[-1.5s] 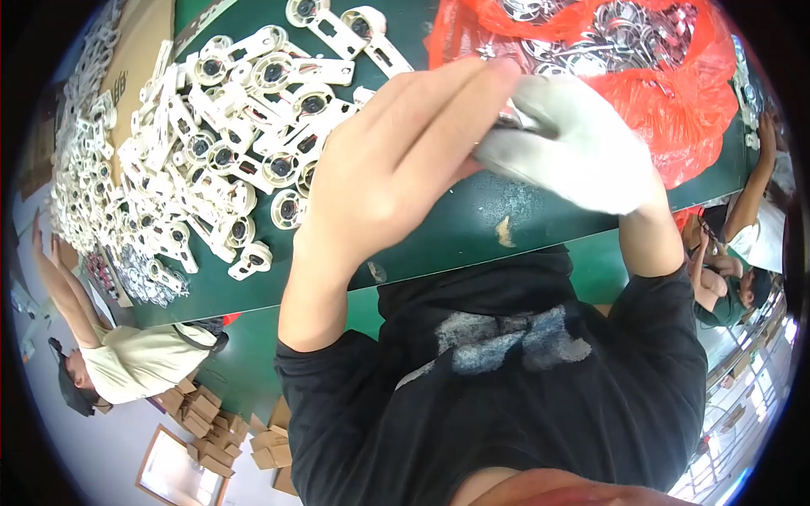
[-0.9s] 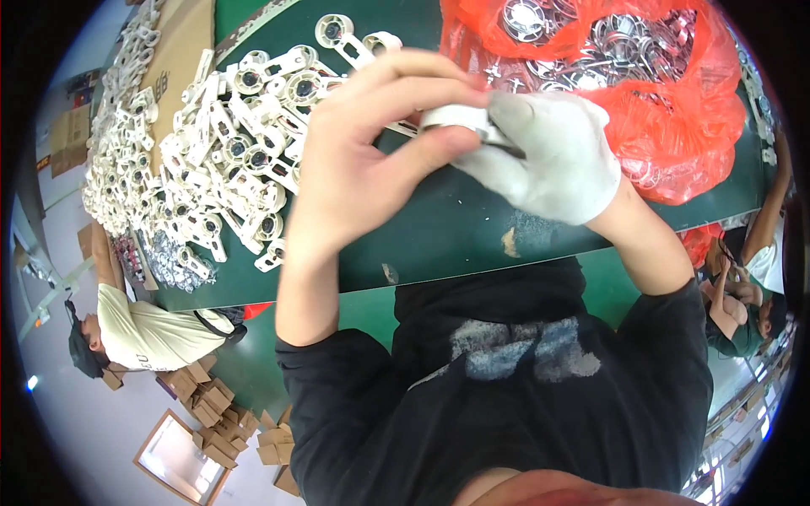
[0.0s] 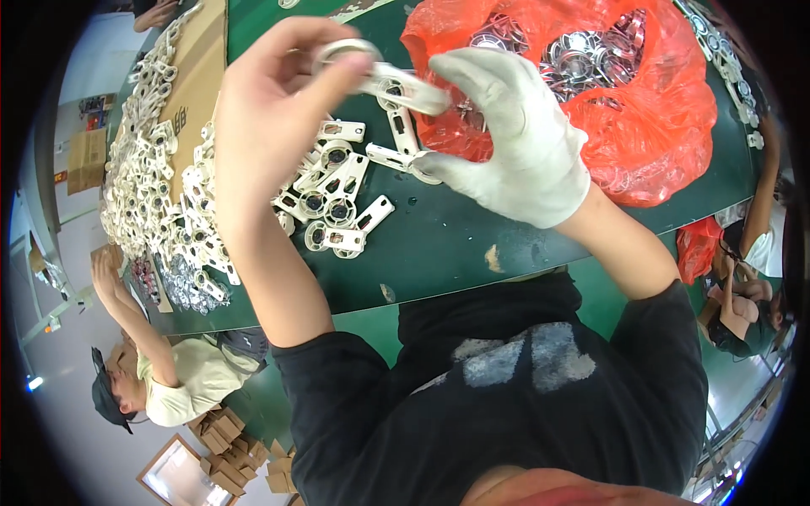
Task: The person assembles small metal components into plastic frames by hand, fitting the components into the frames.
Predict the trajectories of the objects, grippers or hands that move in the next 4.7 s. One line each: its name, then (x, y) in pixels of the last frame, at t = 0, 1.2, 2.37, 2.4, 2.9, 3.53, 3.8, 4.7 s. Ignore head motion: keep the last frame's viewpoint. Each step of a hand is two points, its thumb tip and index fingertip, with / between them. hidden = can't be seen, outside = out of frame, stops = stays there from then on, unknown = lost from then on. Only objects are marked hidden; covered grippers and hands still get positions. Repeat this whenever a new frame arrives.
white plastic fan frame: (380, 78) (473, 139) (445, 162) (447, 155) hidden hidden hidden hidden
round chrome grille: hidden (438, 139) (438, 178) (441, 170) hidden hidden hidden hidden
white plastic fan frame: (400, 121) (400, 121) (400, 121) (400, 121) (400, 121) (511, 69) (565, 69) hidden
left hand: (361, 56)/(356, 40) (449, 156)/(433, 97) (447, 187)/(451, 132) (447, 185)/(452, 129) (300, 22)/(294, 15) (469, 52)/(455, 17) (512, 167)/(513, 121) (508, 166)/(495, 143)
right hand: (431, 134)/(435, 64) (459, 153)/(459, 125) (435, 190)/(438, 148) (435, 189)/(437, 144) (449, 139)/(446, 109) (480, 75)/(495, 32) (551, 16)/(553, 9) (508, 41)/(516, 20)

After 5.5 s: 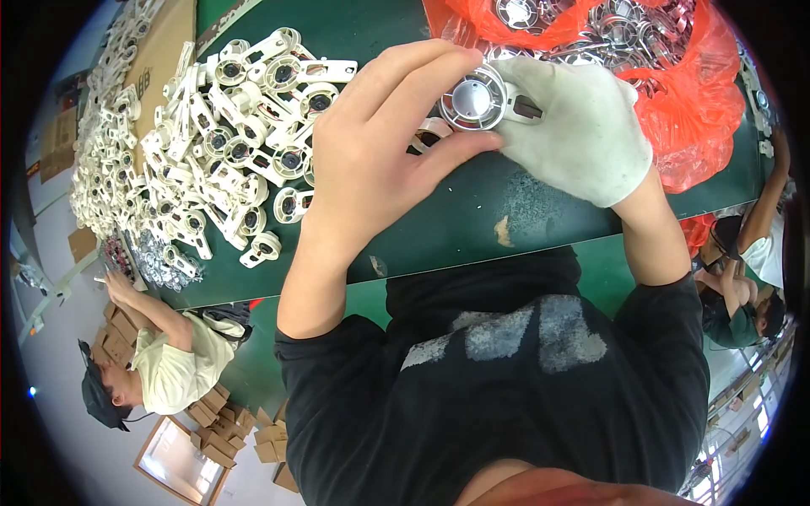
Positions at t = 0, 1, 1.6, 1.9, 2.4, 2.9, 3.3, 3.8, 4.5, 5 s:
white plastic fan frame: (509, 104) (485, 104) hidden hidden hidden hidden hidden hidden hidden hidden
round chrome grille: (472, 99) (478, 126) hidden hidden hidden hidden hidden hidden hidden hidden
white plastic fan frame: (427, 135) (427, 135) (427, 135) (422, 135) (635, 47) (622, 28) (575, 20) (526, 112) (521, 123) (522, 126)
round chrome grille: hidden hidden hidden hidden hidden (490, 50) (476, 37) (498, 102) (482, 109) (481, 118)
left hand: (476, 127)/(476, 57) (502, 177)/(505, 64) outside (425, 141)/(428, 93) (555, 29)/outside (508, 80)/(500, 59) (452, 29)/(446, 32) (493, 126)/(482, 66) (473, 127)/(464, 61) (481, 138)/(475, 71)
right hand: (489, 107)/(488, 76) (460, 138)/(462, 102) (496, 66)/(491, 17) (516, 35)/outside (593, 60)/(599, 11) (561, 10)/(561, 1) (533, 37)/(533, 26) (492, 123)/(502, 112) (508, 136)/(471, 108) (517, 152)/(476, 134)

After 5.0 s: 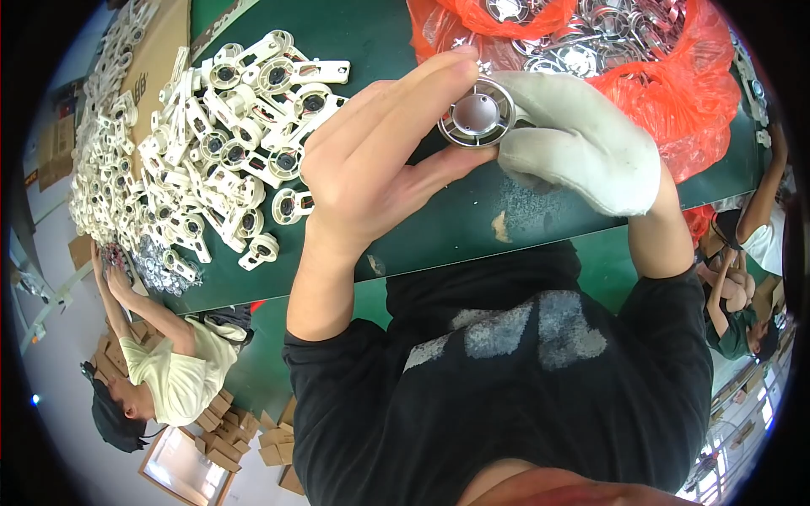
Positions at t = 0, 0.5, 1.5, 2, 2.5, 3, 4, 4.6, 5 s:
white plastic fan frame: (516, 119) (472, 94) hidden hidden hidden hidden hidden hidden hidden
white plastic fan frame: (304, 73) (304, 73) (295, 64) (527, 40) (644, 9) (519, 95) (500, 125) (494, 116) (453, 129)
round chrome grille: hidden hidden hidden hidden hidden (480, 88) (468, 118) (476, 131) (449, 146)
left hand: (476, 134)/(468, 66) (500, 170)/(477, 51) (281, 93)/(274, 52) (471, 53)/outside (493, 5)/outside (442, 108)/(470, 84) (460, 149)/(470, 82) (459, 160)/(490, 92) (471, 158)/(477, 101)
right hand: (512, 145)/(471, 130) (459, 141)/(452, 118) (466, 114)/(466, 79) (504, 47)/(508, 17) outside (505, 95)/(502, 76) (484, 124)/(485, 97) (454, 149)/(455, 134) (446, 154)/(457, 117)

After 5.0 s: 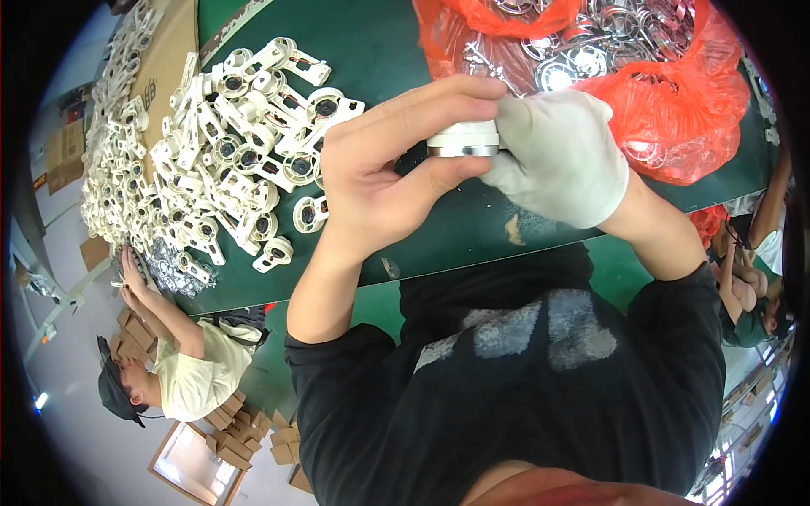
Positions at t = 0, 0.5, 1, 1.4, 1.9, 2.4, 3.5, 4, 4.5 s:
white plastic fan frame: (253, 70) (253, 70) (246, 43) (653, 9) (639, 18) (510, 116) (477, 128) (359, 49) hidden
round chrome grille: hidden hidden hidden hidden (540, 59) (472, 106) (473, 147) (319, 41) hidden
left hand: (484, 163)/(490, 106) outside (238, 60)/(232, 46) (542, 25)/(540, 1) (538, 80)/(535, 32) (500, 138)/(446, 71) (503, 169)/(496, 95) (312, 22)/(330, 32) (288, 40)/(264, 46)
right hand: (460, 158)/(470, 121) (473, 122)/(468, 74) (484, 108)/(457, 57) outside outside (508, 130)/(501, 93) (471, 155)/(471, 123) (466, 131)/(465, 81) (465, 128)/(457, 87)

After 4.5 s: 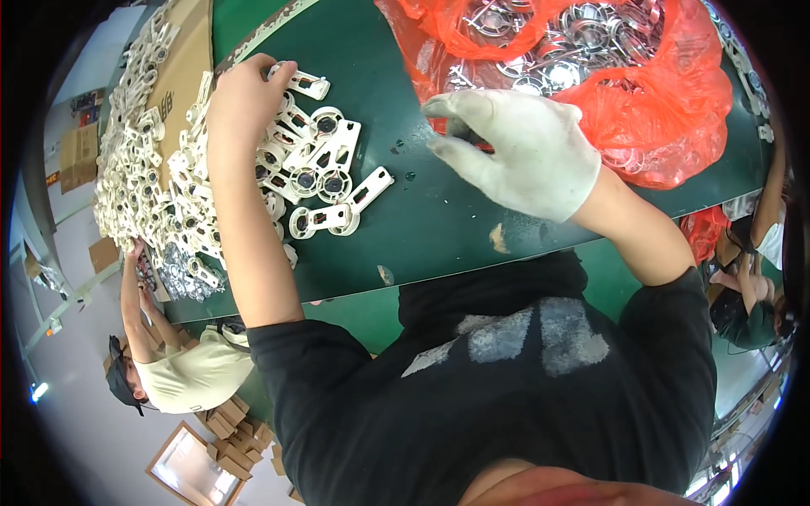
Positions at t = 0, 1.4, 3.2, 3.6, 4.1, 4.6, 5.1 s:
white plastic fan frame: (301, 82) (558, 22) (471, 130) (486, 122) (466, 132) (441, 149) (370, 114)
round chrome grille: hidden hidden (443, 130) (454, 120) (437, 139) (446, 175) (338, 108)
left hand: (290, 66)/(269, 70) (526, 93)/(505, 53) (454, 163)/(449, 88) (447, 152)/(421, 68) (448, 157)/(416, 79) (485, 221)/(442, 92) (320, 85)/(335, 85)
right hand: (442, 145)/(436, 107) (541, 28)/(534, 0) (470, 130)/(463, 107) (468, 130)/(462, 88) (475, 148)/(447, 90) (451, 189)/(461, 140) (458, 136)/(442, 85)

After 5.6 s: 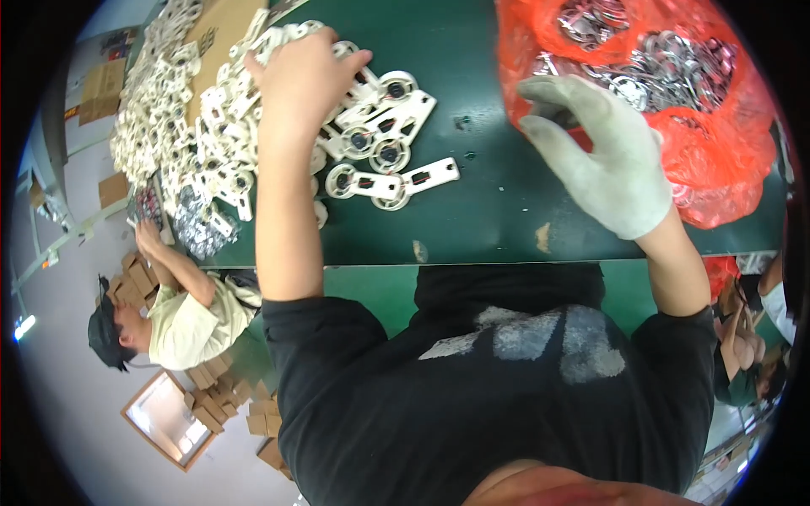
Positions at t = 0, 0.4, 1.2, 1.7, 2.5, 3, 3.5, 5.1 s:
white plastic fan frame: (352, 61) (502, 65) hidden (577, 127) (568, 149) (533, 110) (515, 111) hidden
round chrome grille: hidden hidden (662, 42) (552, 112) (538, 130) (526, 134) (487, 108) hidden
left hand: (360, 56)/(331, 44) (480, 80)/(456, 7) (652, 42)/(663, 29) (512, 131)/(559, 104) (528, 161)/(518, 136) (521, 178)/(523, 83) (500, 85)/(518, 71) (664, 70)/(674, 49)
right hand: (532, 127)/(528, 88) (527, 116)/(551, 26) (713, 34)/(707, 27) (550, 119)/(556, 101) (542, 147)/(547, 113) (516, 155)/(513, 130) (502, 141)/(517, 120) unknown

